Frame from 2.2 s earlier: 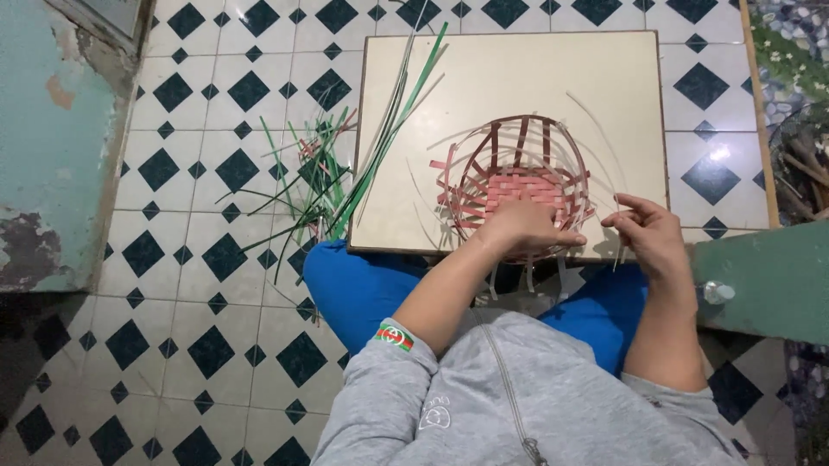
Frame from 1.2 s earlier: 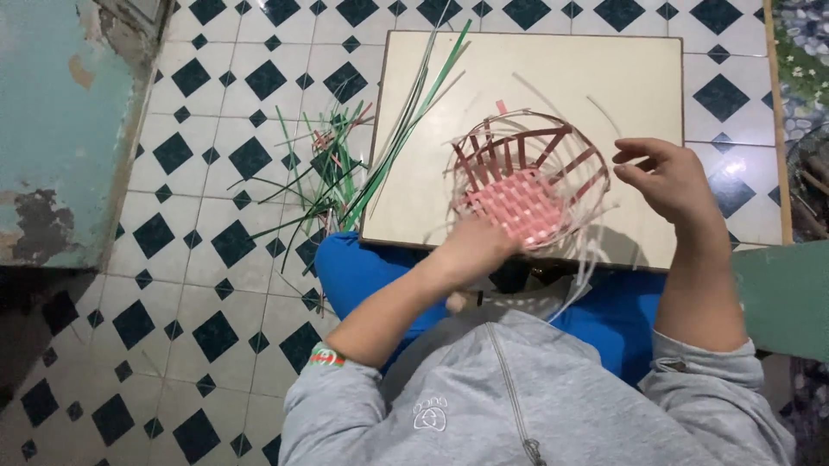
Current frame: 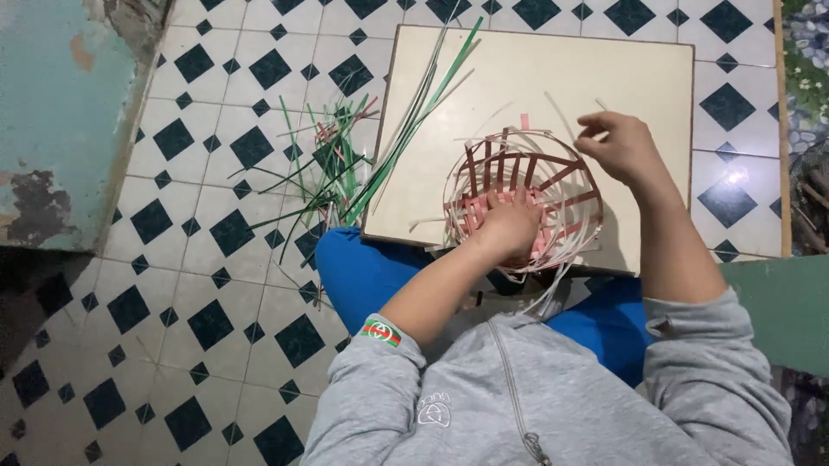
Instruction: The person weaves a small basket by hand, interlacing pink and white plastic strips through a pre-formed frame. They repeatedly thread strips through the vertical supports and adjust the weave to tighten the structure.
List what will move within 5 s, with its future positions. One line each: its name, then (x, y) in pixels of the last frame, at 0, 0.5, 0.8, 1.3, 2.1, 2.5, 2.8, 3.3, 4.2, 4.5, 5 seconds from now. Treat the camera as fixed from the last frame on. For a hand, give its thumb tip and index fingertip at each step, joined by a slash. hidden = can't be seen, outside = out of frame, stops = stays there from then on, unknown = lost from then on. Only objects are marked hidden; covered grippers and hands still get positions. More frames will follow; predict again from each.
left hand: (543, 232)/(536, 213) (541, 228)/(535, 218) (532, 233)/(532, 222) (528, 234)/(532, 221) (525, 230)/(539, 212) (543, 230)/(536, 218) (542, 231)/(538, 219) (541, 230)/(538, 219) (562, 187)/(562, 171) (550, 165)/(555, 161) (537, 163)/(537, 165)
right hand: (577, 146)/(577, 123) (564, 139)/(553, 136) (551, 144)/(545, 144) (545, 159)/(539, 155) (585, 170)/(584, 159) (585, 168)/(589, 163) (590, 167)/(596, 159) (583, 166)/(587, 158) (579, 187)/(590, 146) (580, 190)/(591, 158) (583, 187)/(585, 162)

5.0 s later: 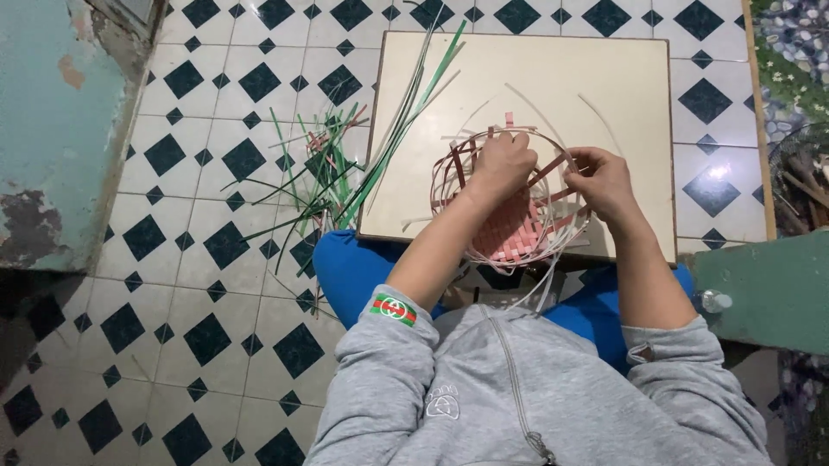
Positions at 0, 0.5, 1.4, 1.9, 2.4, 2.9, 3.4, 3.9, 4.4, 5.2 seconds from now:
left hand: (521, 159)/(521, 161) (558, 179)/(551, 178) (548, 172)/(544, 172) (549, 174)/(543, 176) (531, 201)/(526, 184) (519, 229)/(519, 212) (517, 219)/(517, 210) (358, 374)/(373, 413) (468, 332)/(506, 326) (519, 245)/(525, 230)
right hand: (565, 179)/(566, 155) (562, 163)/(559, 155) (560, 167)/(556, 150) (551, 164)/(563, 161) (555, 156)/(564, 159) (562, 146)/(558, 141) (554, 149)/(550, 139) (536, 142)/(534, 131) (535, 136)/(532, 126) (532, 145)/(526, 138)

